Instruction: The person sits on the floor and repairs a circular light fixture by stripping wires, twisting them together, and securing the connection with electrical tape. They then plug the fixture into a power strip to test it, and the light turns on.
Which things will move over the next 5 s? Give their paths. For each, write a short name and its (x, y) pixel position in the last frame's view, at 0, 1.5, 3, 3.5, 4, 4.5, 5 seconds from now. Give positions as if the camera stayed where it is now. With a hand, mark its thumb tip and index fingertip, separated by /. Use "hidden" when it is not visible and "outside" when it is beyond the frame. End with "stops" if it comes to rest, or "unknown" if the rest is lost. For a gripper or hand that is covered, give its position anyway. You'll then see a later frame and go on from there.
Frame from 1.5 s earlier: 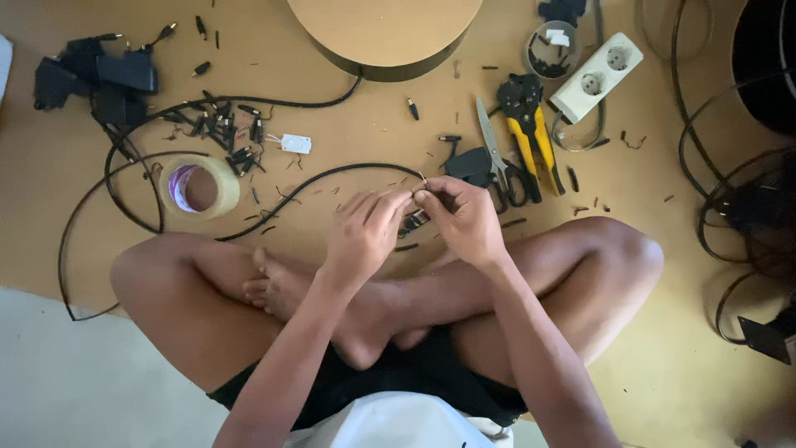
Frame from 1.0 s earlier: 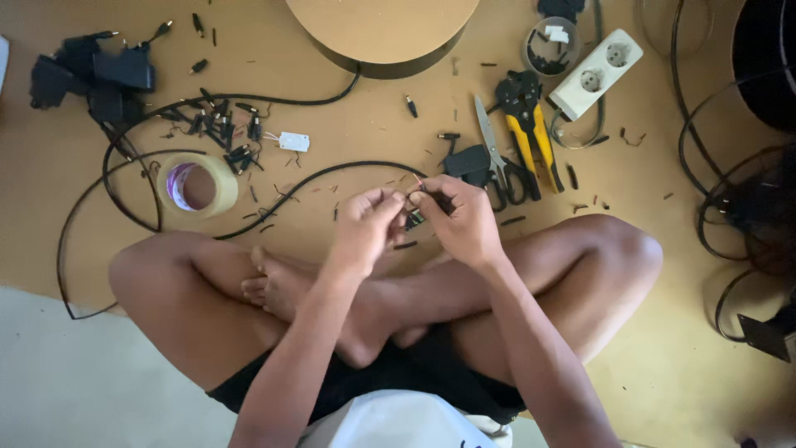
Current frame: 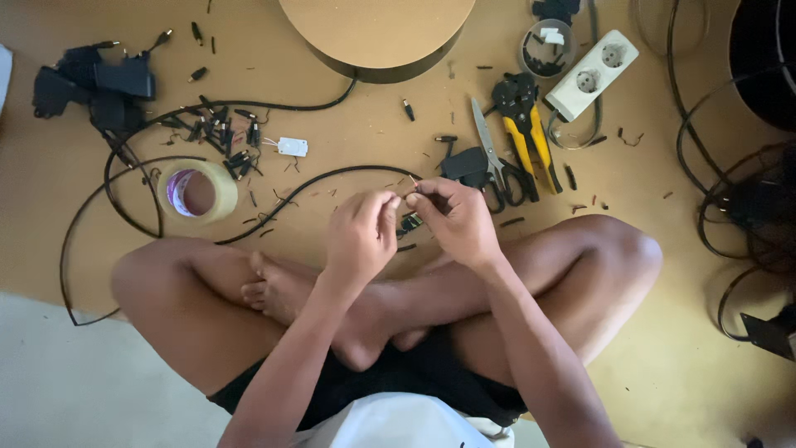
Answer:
left hand: (395, 197)/(394, 199) (401, 187)/(408, 184) (411, 197)/(414, 197) (409, 197)/(412, 199) (413, 199)/(414, 201) (416, 195)/(417, 185) (411, 194)/(415, 193)
right hand: (414, 193)/(410, 193) (428, 176)/(422, 173) (429, 196)/(423, 188) (424, 194)/(423, 189) (426, 197)/(424, 193) stops

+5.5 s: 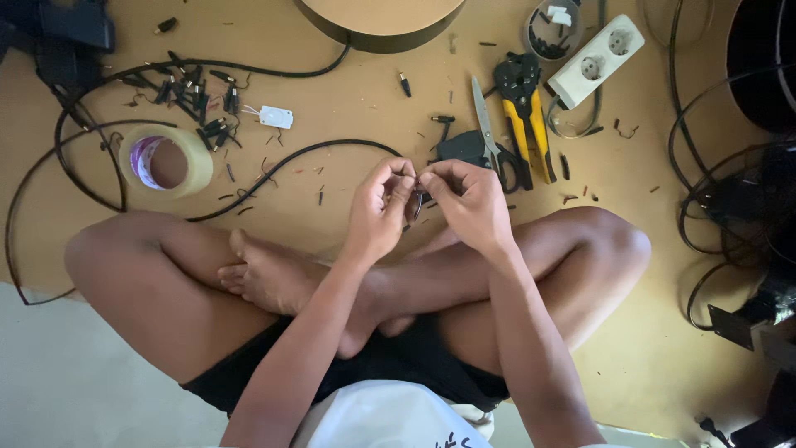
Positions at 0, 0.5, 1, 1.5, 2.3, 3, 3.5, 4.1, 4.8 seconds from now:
black cable with stripped end: (413, 187) (418, 182) (418, 181) (411, 183) (402, 208) (400, 206) (402, 202) (414, 201) (409, 191)
left hand: (410, 177)/(415, 180) (423, 188)/(429, 189) (416, 192)/(422, 189) (421, 202)/(418, 203) (408, 203)/(415, 189) (408, 198)/(410, 188) (397, 192)/(404, 181) (401, 193)/(410, 183) (396, 187)/(404, 181)
right hand: (426, 174)/(419, 178) (439, 178)/(428, 185) (432, 175)/(423, 182) (419, 182)/(420, 189) (416, 190)/(418, 189) (412, 183)/(407, 190) (410, 182)/(406, 185) (426, 181)/(418, 187) (416, 190)/(414, 179)

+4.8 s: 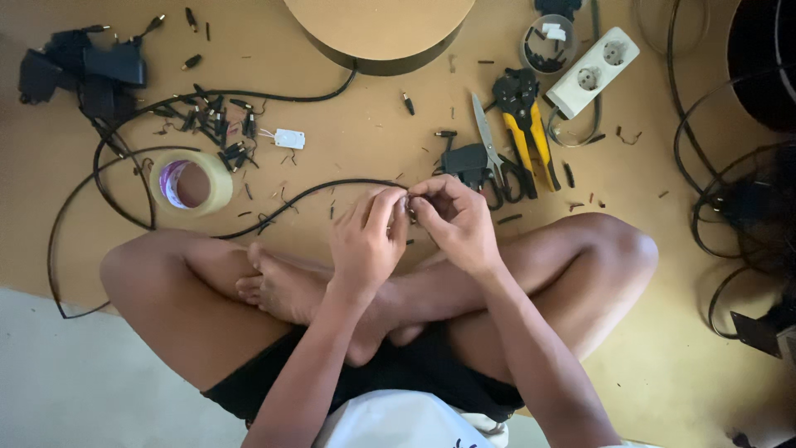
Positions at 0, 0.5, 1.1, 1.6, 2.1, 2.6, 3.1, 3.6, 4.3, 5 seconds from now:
black cable with stripped end: (409, 203) (409, 199) (409, 198) (409, 199) (419, 199) (421, 202) (418, 203) (415, 202) (417, 204) (425, 199)
left hand: (396, 200)/(403, 194) (396, 202)/(401, 198) (395, 205)/(401, 197) (398, 209)/(405, 204) (381, 205)/(399, 182) (407, 214)/(403, 207) (399, 204)/(403, 208) stops

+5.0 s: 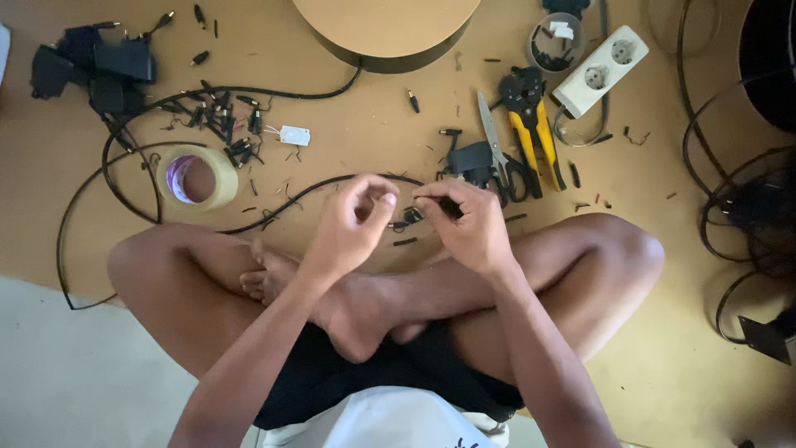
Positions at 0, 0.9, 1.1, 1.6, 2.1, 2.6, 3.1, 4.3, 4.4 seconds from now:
left hand: (397, 202)/(397, 202) (406, 203)/(412, 208) (395, 195)/(400, 189) (413, 199)/(415, 194) (407, 201)/(404, 184) (411, 202)/(414, 196) (394, 192)/(405, 176) (408, 200)/(415, 200) (409, 199)/(413, 199)

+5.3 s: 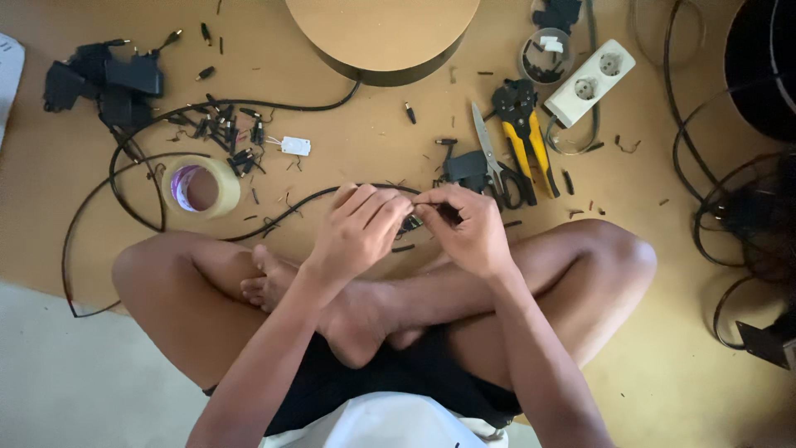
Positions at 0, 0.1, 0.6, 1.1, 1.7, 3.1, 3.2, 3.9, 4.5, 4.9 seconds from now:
black cable with stripped end: (425, 205) (425, 205) (425, 201) (422, 205) (422, 203) (426, 192) (430, 190) (398, 178) (397, 186) (397, 187)
left hand: (412, 205)/(415, 202) (408, 204)/(412, 204) (404, 205)/(412, 195) (400, 207)/(407, 213) (405, 204)/(407, 203) (435, 214)/(440, 201) (431, 214)/(439, 204) (390, 181)/(398, 182) (392, 185)/(399, 182) (397, 186)/(403, 184)
right hand: (420, 207)/(418, 203) (419, 205)/(415, 203) (423, 203)/(418, 202) (419, 203)/(414, 200) (417, 201)/(412, 198) (427, 195)/(432, 177) (430, 194)/(436, 176) (427, 191)/(421, 173) (420, 190)/(414, 179) (423, 184)/(416, 177)

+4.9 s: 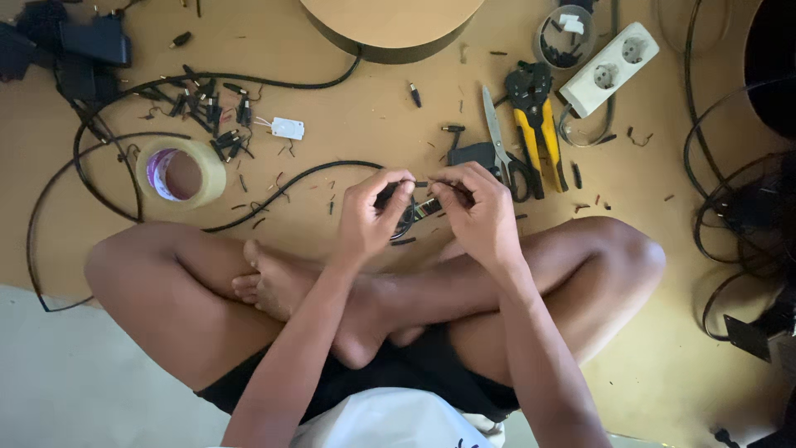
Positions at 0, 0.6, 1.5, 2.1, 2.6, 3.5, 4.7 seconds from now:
black cable with stripped end: (408, 185) (403, 189) (401, 181) (371, 164) (383, 175) (415, 172) (425, 184)
black power adapter with thin wire: (473, 156) (473, 156) (473, 156) (467, 156) (494, 148) (632, 67) (624, 76)
left hand: (408, 184)/(415, 182) (411, 194)/(414, 192) (399, 183)/(408, 179) (362, 167)/(371, 164) (373, 175)/(385, 172) (421, 180)/(426, 173) (431, 190)/(421, 198)
right hand: (436, 183)/(430, 175) (428, 193)/(427, 186) (452, 181)/(443, 174) (472, 170)/(479, 138) (485, 167)/(510, 130) (652, 85)/(652, 44) (616, 97)/(654, 44)

